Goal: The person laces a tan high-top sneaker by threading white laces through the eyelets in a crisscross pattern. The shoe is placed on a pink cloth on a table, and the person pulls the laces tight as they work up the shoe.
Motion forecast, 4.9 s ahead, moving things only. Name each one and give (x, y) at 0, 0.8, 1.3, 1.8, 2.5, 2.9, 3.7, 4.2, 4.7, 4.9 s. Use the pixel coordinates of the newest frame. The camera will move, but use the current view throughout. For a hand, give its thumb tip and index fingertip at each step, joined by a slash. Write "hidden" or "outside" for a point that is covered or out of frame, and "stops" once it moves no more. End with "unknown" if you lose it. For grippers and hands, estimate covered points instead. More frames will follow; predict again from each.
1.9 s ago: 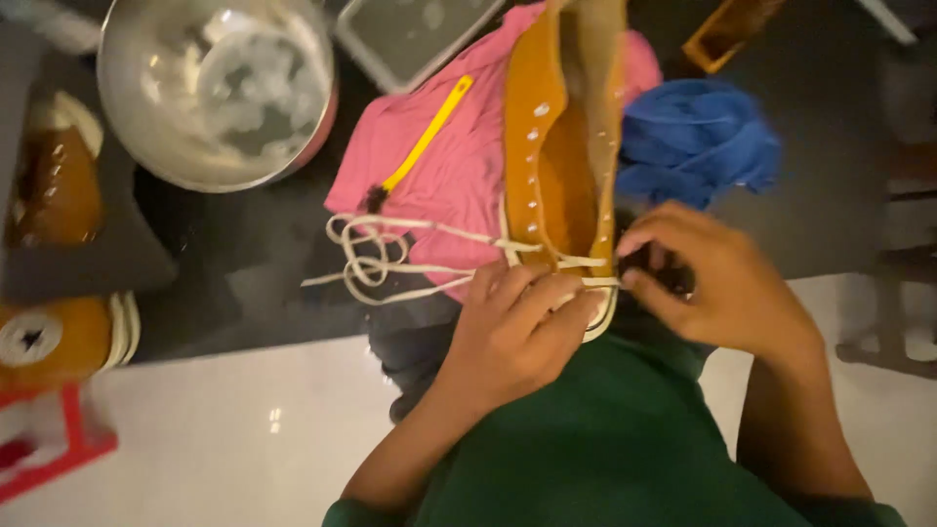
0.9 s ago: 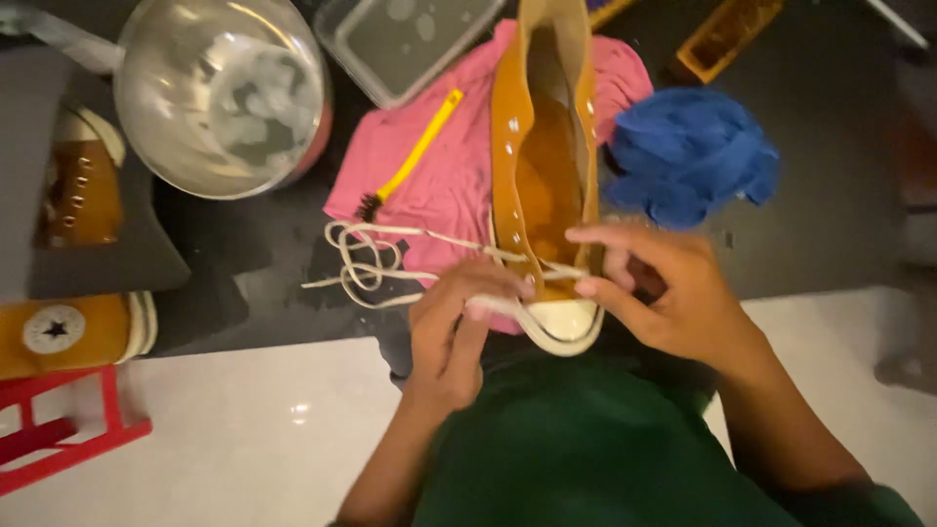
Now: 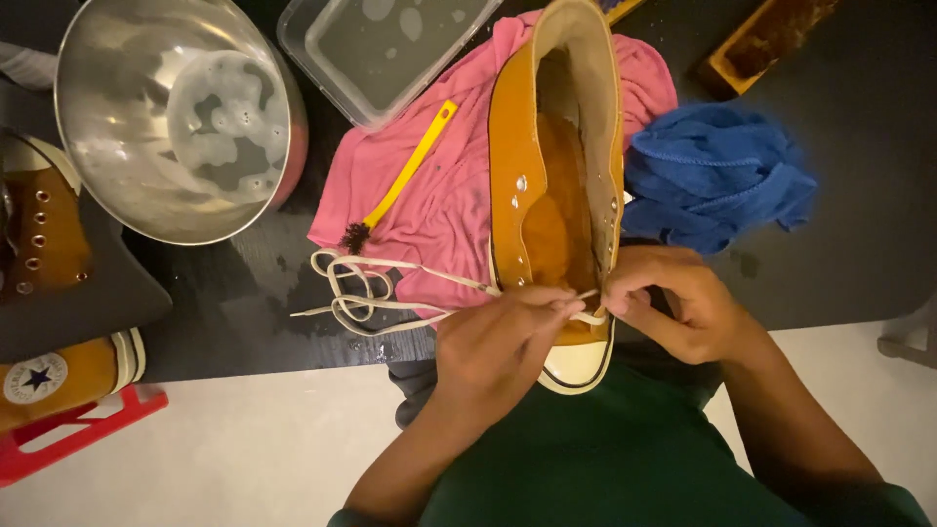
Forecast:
tan high-top sneaker: (558, 198) (552, 200) (551, 208) (555, 218) (564, 219) (561, 214) stops
white shoelace: (439, 290) (455, 293) (478, 308) (484, 338) (479, 323) (484, 331) (462, 316) (456, 301) (453, 296) (463, 294)
left hand: (567, 309)/(572, 308) (570, 303)/(570, 294) (570, 299)/(557, 321) (577, 307)/(561, 332) (568, 306)/(572, 328) (581, 304)/(567, 334) (583, 319)/(584, 339) (576, 312)/(587, 329) (583, 310)/(589, 325) (587, 310)/(591, 325)
right hand: (608, 299)/(600, 308) (610, 297)/(606, 248) (608, 298)/(604, 253) (612, 298)/(610, 289) stops

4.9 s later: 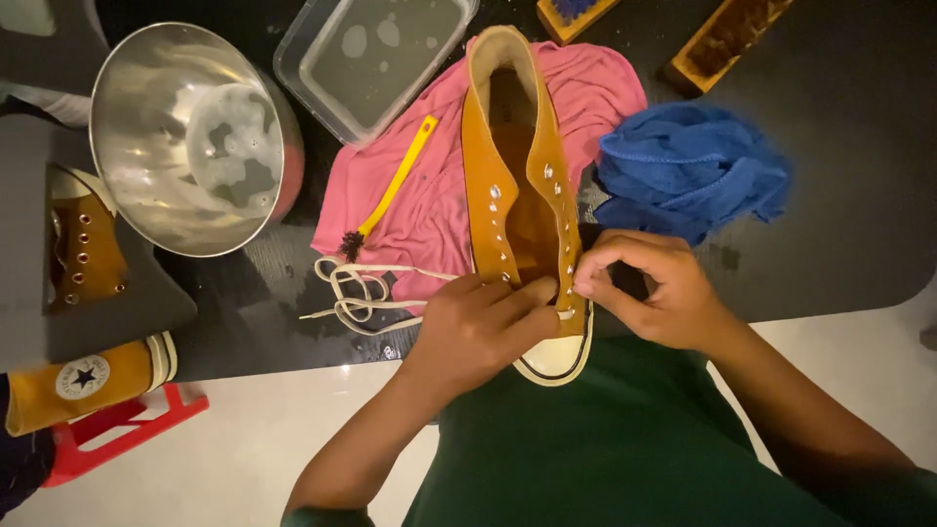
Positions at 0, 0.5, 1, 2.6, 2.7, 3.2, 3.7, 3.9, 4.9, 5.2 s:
white shoelace: (432, 287) (437, 285) (542, 296) (554, 306) (554, 306) (574, 291) (544, 335) (540, 355) (482, 335) (511, 320)
left hand: (554, 300)/(561, 314) (543, 303)/(539, 311) (543, 305)/(520, 303) (551, 333)/(513, 301) (550, 336)/(516, 300) (548, 339)/(509, 307) (609, 399)/(586, 328) (587, 385)/(576, 364) (454, 357)/(458, 343) (471, 289)/(509, 265)
right hand: (573, 278)/(573, 282) (573, 297)/(570, 283) (763, 236)/(758, 238) unknown

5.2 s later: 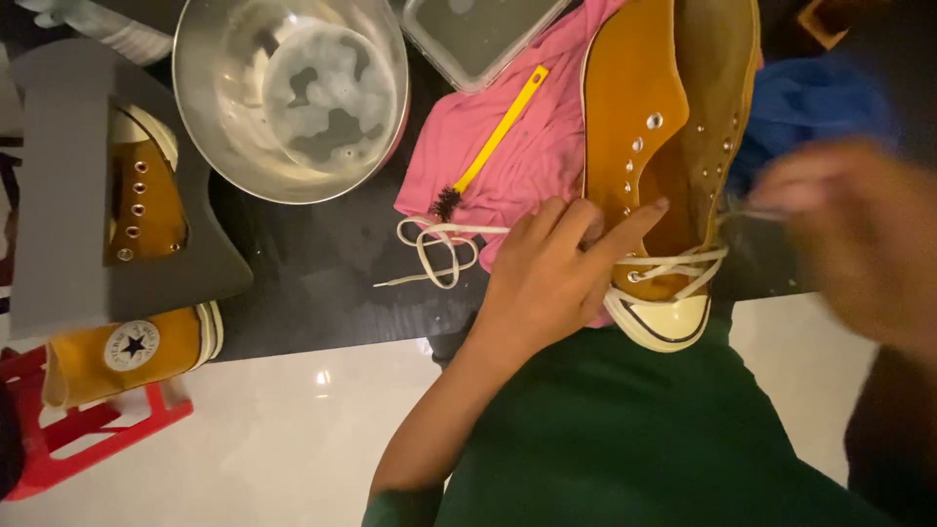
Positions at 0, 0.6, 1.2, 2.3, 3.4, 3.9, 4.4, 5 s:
tan high-top sneaker: (668, 154) (647, 154) (645, 151) (654, 151) stops
white shoelace: (659, 266) (629, 250) (637, 241) (639, 259) (649, 252) (599, 242) (556, 246) (557, 242)
left hand: (582, 247)/(647, 213) (601, 230)/(609, 224) (600, 234)/(616, 210) (629, 241)/(611, 235) (621, 247)/(608, 236) (455, 250)/(463, 253) (275, 292)/(283, 299) (600, 228)/(607, 227)
right hand: (739, 202)/(723, 195) (638, 237)/(652, 219) (625, 239)/(638, 221) (640, 228)/(639, 224) (672, 260)/(658, 230) (733, 249)/(726, 218) (665, 250)/(663, 223) (662, 228)/(655, 217)

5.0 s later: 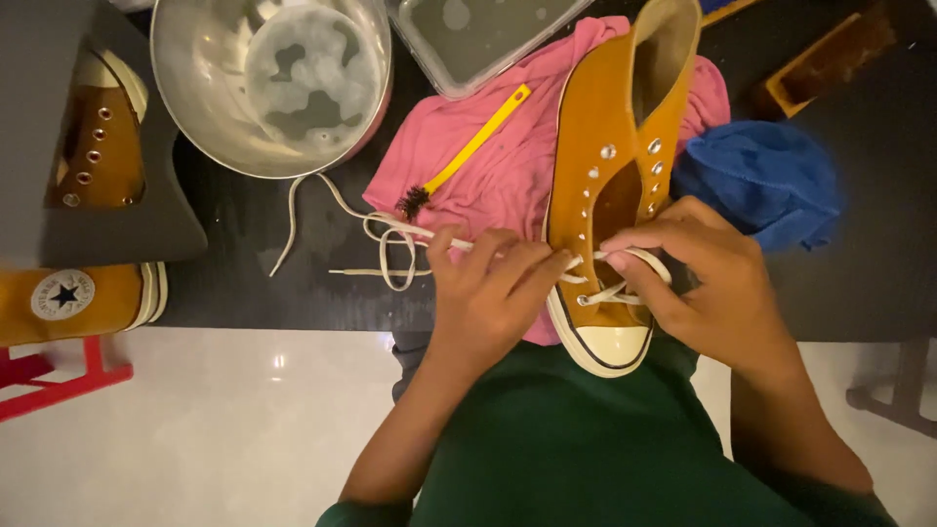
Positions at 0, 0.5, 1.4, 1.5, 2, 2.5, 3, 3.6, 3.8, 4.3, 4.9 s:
white shoelace: (505, 256) (502, 256) (505, 272) (501, 264) (449, 293) (456, 244) (508, 277) (475, 292) (483, 319) (554, 292) (551, 272)
left hand: (553, 249)/(559, 249) (436, 236)/(439, 249) (459, 253)/(471, 258) (414, 235)/(421, 240) (334, 244)/(332, 267) (386, 289)/(407, 249) (420, 343)/(409, 340) (432, 423)/(416, 439) (483, 438)/(451, 472) (443, 384)/(423, 435) (397, 316)/(388, 329)
right hand: (610, 259)/(604, 247) (596, 286)/(592, 253) (581, 275)/(593, 270) (574, 290)/(589, 269) (553, 273)/(545, 272) (525, 276)/(536, 272) (650, 106)/(656, 45) (497, 234)/(506, 226) (490, 335)/(453, 313) (753, 318)/(748, 170) (916, 141)/outside

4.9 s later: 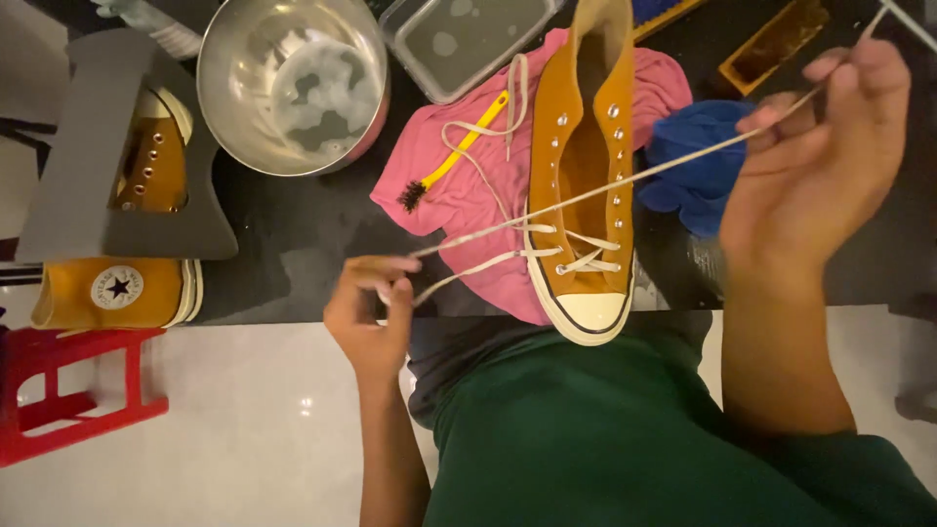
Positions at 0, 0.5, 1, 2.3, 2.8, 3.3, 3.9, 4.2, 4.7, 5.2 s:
tan high-top sneaker: (583, 164) (583, 164) (589, 160) (596, 151) (593, 149) stops
white shoelace: (530, 227) (530, 244) (538, 217) (543, 204) (550, 209) (603, 240) (607, 231) (610, 240) (611, 231) (600, 220)
left hand: (398, 279)/(391, 292) (532, 295)/(545, 269) (544, 264)/(546, 273) (616, 214)/(633, 210) (619, 219)/(620, 210) (607, 225)/(609, 210) (594, 221)/(603, 209) (596, 225)/(602, 216) (602, 230)/(603, 206) (572, 238)/(559, 208)
right hand: (838, 79)/(855, 62) (527, 302)/(529, 285) (606, 229)/(637, 210) (637, 216)/(638, 220) (664, 205)/(660, 220) (826, 123)/(849, 100) (683, 202)/(680, 205) (889, 93)/(888, 76) (696, 188)/(708, 190) (834, 86)/(847, 74)

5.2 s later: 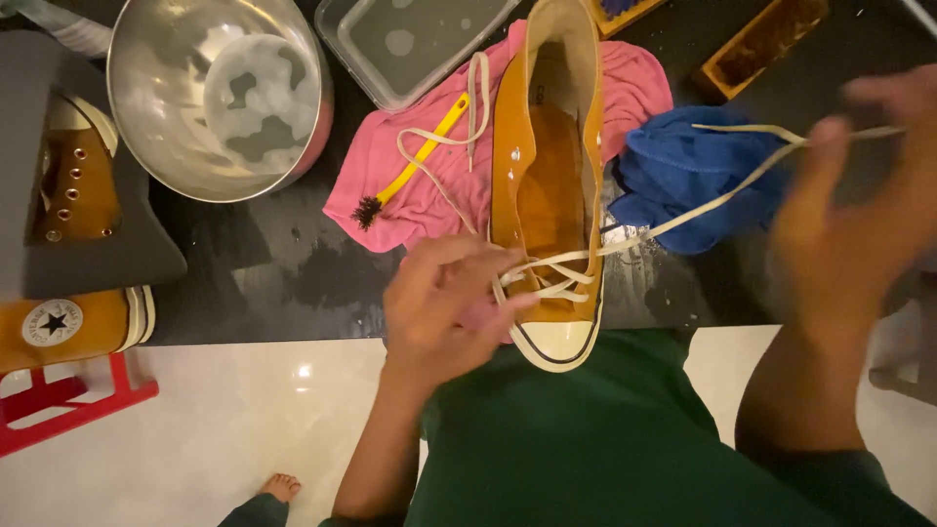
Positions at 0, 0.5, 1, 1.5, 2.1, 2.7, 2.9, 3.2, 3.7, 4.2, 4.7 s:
tan high-top sneaker: (548, 180) (548, 180) (548, 183) (556, 183) (555, 185) (539, 180) (537, 181) (534, 181) (538, 191) stops
white shoelace: (559, 263) (554, 265) (554, 268) (559, 265) (561, 265) (545, 259) (540, 261) (535, 259) (536, 267) stops
left hand: (527, 285)/(513, 254) (490, 258)/(489, 254) (472, 266)/(466, 264) (492, 243)/(491, 230) (517, 223)/(518, 217) (507, 232)/(513, 218) (504, 239)/(512, 212) (500, 236)/(505, 222) (503, 240)/(506, 222) stops
right hand: (817, 121)/(832, 107) (630, 238)/(644, 232) (682, 187)/(700, 195) (850, 102)/(824, 88) (826, 148)/(817, 150) (588, 244)/(600, 260) (568, 245)/(547, 235) (558, 228)/(543, 229) (558, 219)/(547, 216) (548, 221)/(539, 213) (538, 228)/(530, 221)

